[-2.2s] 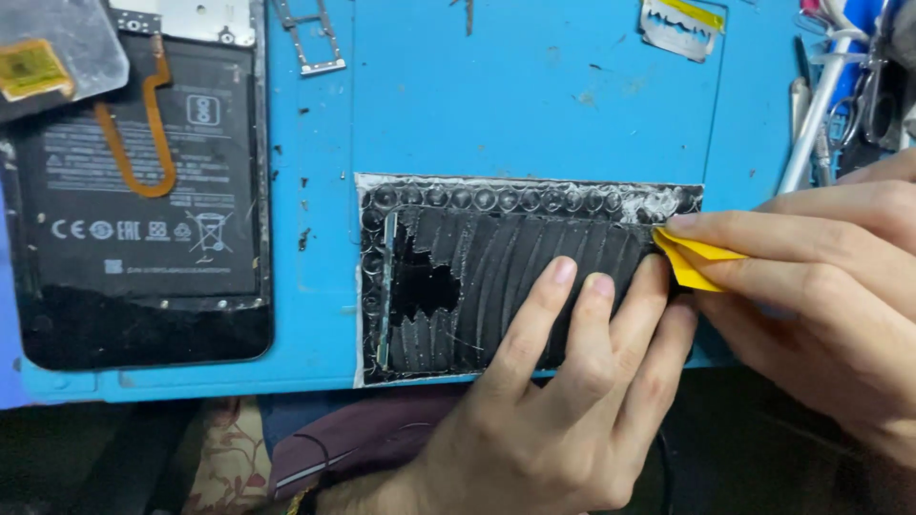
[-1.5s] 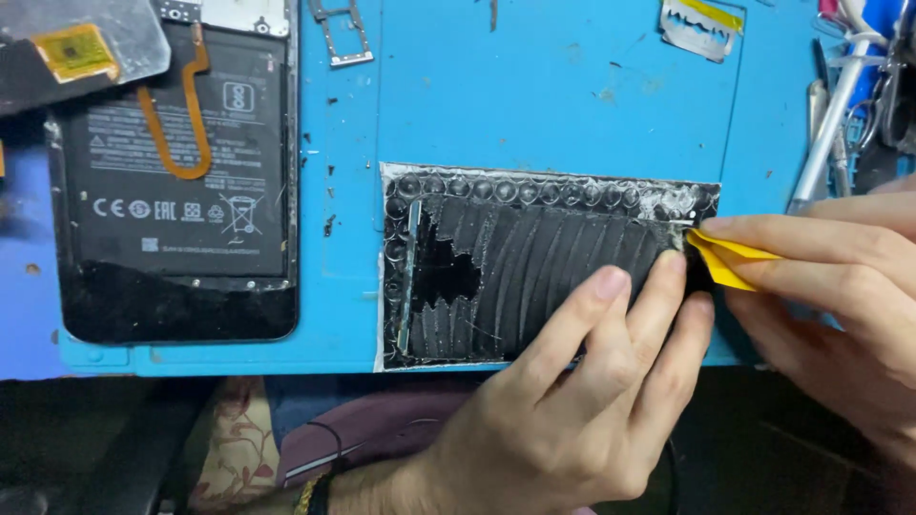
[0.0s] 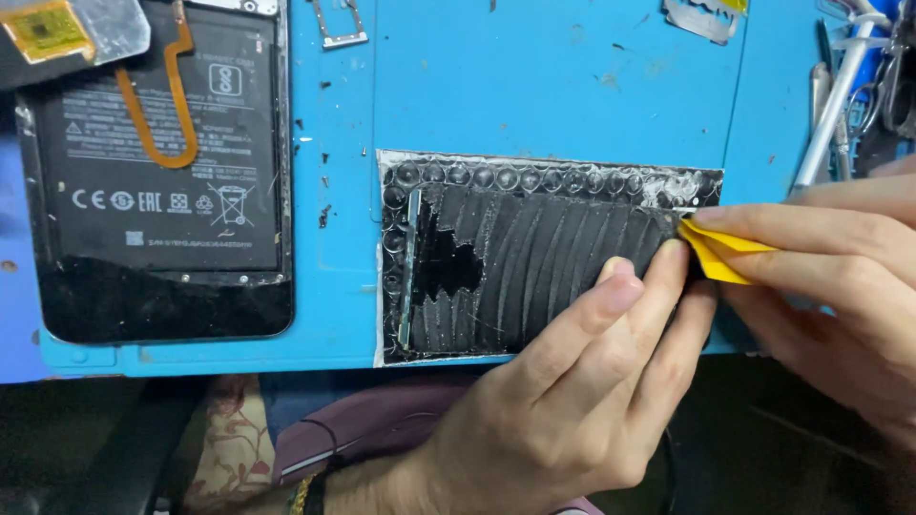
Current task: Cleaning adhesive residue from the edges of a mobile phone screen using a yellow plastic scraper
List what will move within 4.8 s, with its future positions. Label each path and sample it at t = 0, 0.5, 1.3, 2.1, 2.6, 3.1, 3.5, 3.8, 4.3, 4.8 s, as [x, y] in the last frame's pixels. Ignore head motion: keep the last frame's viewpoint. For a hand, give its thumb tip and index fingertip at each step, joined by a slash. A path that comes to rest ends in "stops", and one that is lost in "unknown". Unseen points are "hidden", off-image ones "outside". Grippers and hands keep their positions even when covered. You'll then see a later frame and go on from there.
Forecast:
yellow plastic scraper: [719, 249] [727, 270] [727, 279] [727, 294] [733, 287] [740, 276] [747, 281] [763, 290] [719, 281] [740, 285]
left hand: [677, 352]/[707, 291] [676, 309]/[681, 315] [679, 333]/[694, 322] [684, 379]/[744, 240] [694, 394]/[688, 362] [669, 350]/[690, 353] [673, 332]/[676, 319] [667, 323]/[674, 320] [673, 311]/[674, 317] [663, 335]/[688, 312]
right hand: [713, 271]/[728, 250] [722, 294]/[746, 277] [723, 296]/[735, 287] [732, 319]/[746, 304] [737, 301]/[759, 301] [743, 295]/[757, 272] [747, 299]/[756, 277] [754, 315]/[773, 289] [724, 300]/[720, 269] [744, 306]/[746, 278]

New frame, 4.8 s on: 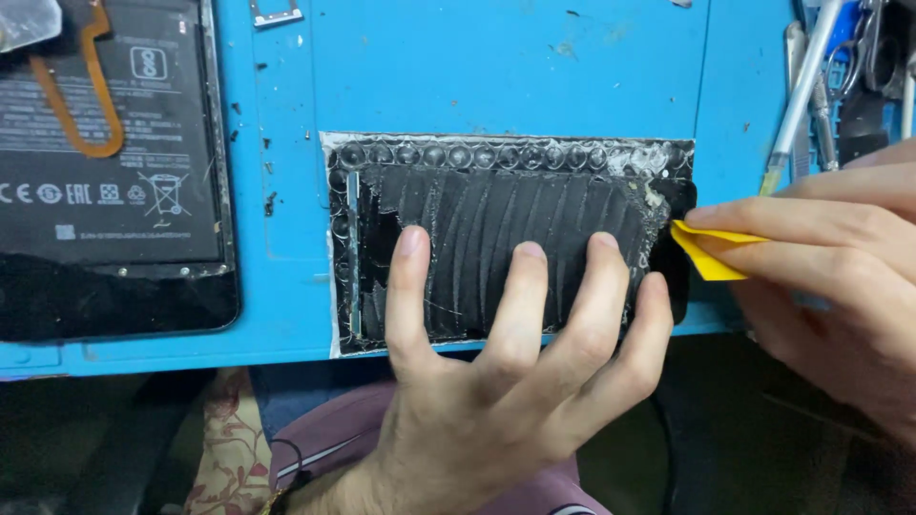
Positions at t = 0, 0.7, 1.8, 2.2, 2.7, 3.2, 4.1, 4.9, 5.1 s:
yellow plastic scraper: [710, 249] [685, 247] [714, 250] [703, 254] [706, 245] [685, 243] [713, 241] [701, 230] [706, 234]
left hand: [624, 304]/[648, 277] [638, 307]/[650, 278] [640, 298]/[657, 278] [654, 307]/[673, 284] [658, 305]/[672, 283] [653, 308]/[663, 285] [647, 301]/[663, 281] [643, 305]/[653, 276] [642, 304]/[654, 278]
right hand: [716, 271]/[715, 241] [738, 269]/[726, 244] [723, 264]/[731, 253] [737, 291]/[717, 258] [747, 294]/[713, 248] [744, 266]/[738, 248] [715, 271]/[718, 240] [698, 248]/[714, 228] [712, 258]/[718, 231]

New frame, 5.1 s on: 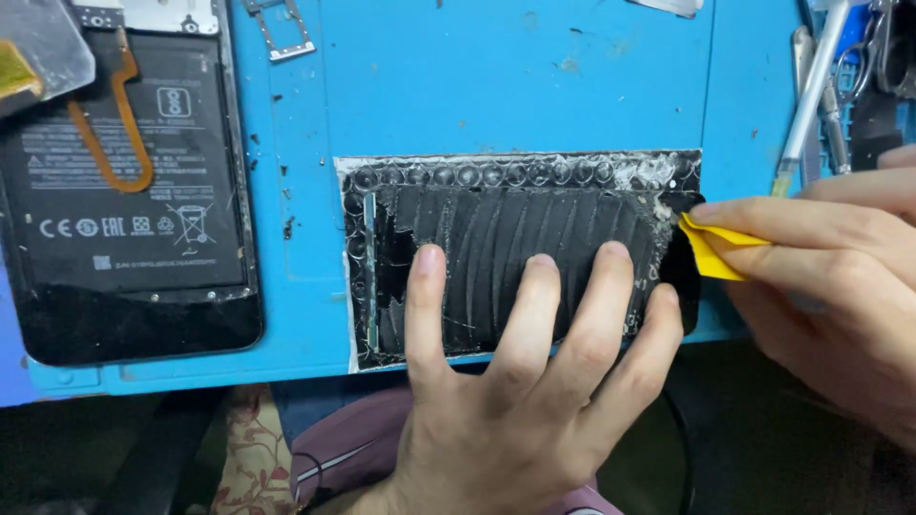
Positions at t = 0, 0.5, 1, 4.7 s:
right hand: [719, 269]/[724, 243] [724, 274]/[712, 245] [737, 243]/[703, 254] unknown

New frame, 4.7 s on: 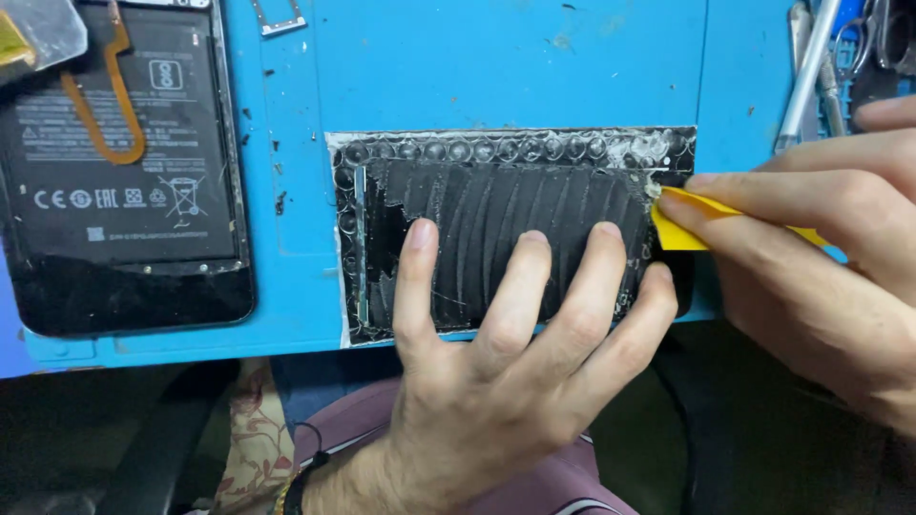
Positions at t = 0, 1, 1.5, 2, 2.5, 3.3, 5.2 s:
left hand: [645, 284]/[650, 270] [637, 301]/[648, 275] [628, 303]/[642, 270] [638, 299]/[647, 276] [627, 303]/[641, 278] [629, 308]/[641, 279] [635, 298]/[650, 275]

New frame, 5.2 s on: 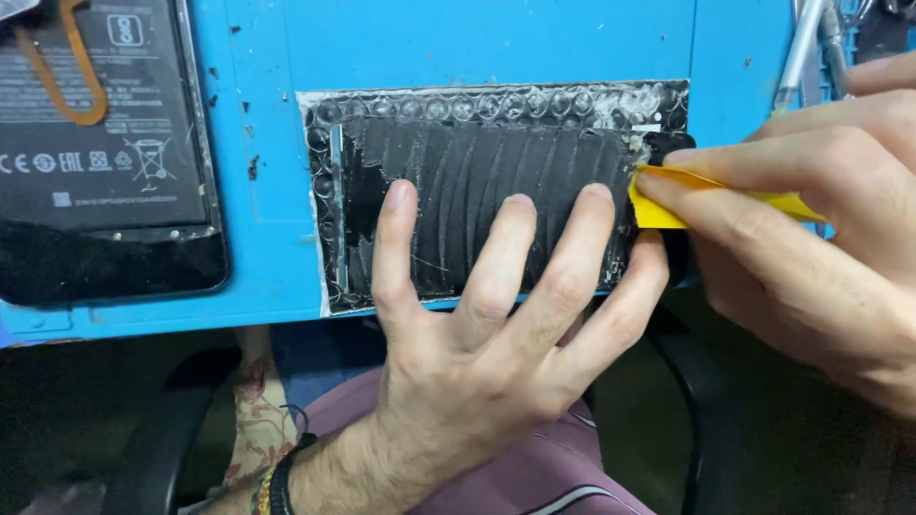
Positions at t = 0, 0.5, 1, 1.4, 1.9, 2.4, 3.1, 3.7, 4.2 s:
yellow plastic scraper: hidden hidden [697, 207] [676, 222] [663, 220] [666, 213] [697, 209] [682, 212] [687, 221]
left hand: [626, 263]/[642, 240] [627, 265]/[638, 238] [642, 274]/[655, 253] [629, 271]/[642, 251] stops

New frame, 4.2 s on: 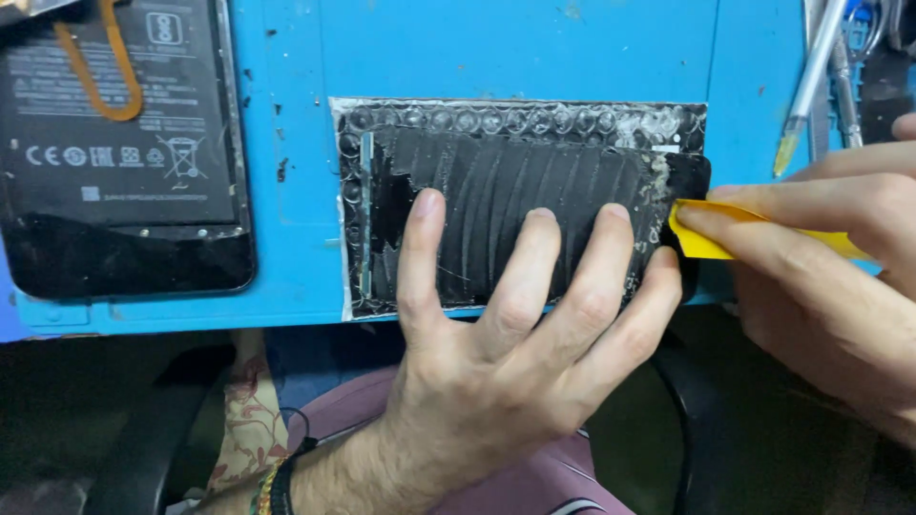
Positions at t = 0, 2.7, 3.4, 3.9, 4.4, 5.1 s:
left hand: [651, 280]/[658, 254] [641, 289]/[666, 261] [652, 294]/[661, 260] [653, 285]/[663, 261] [643, 291]/[662, 263] [641, 300]/[674, 267]

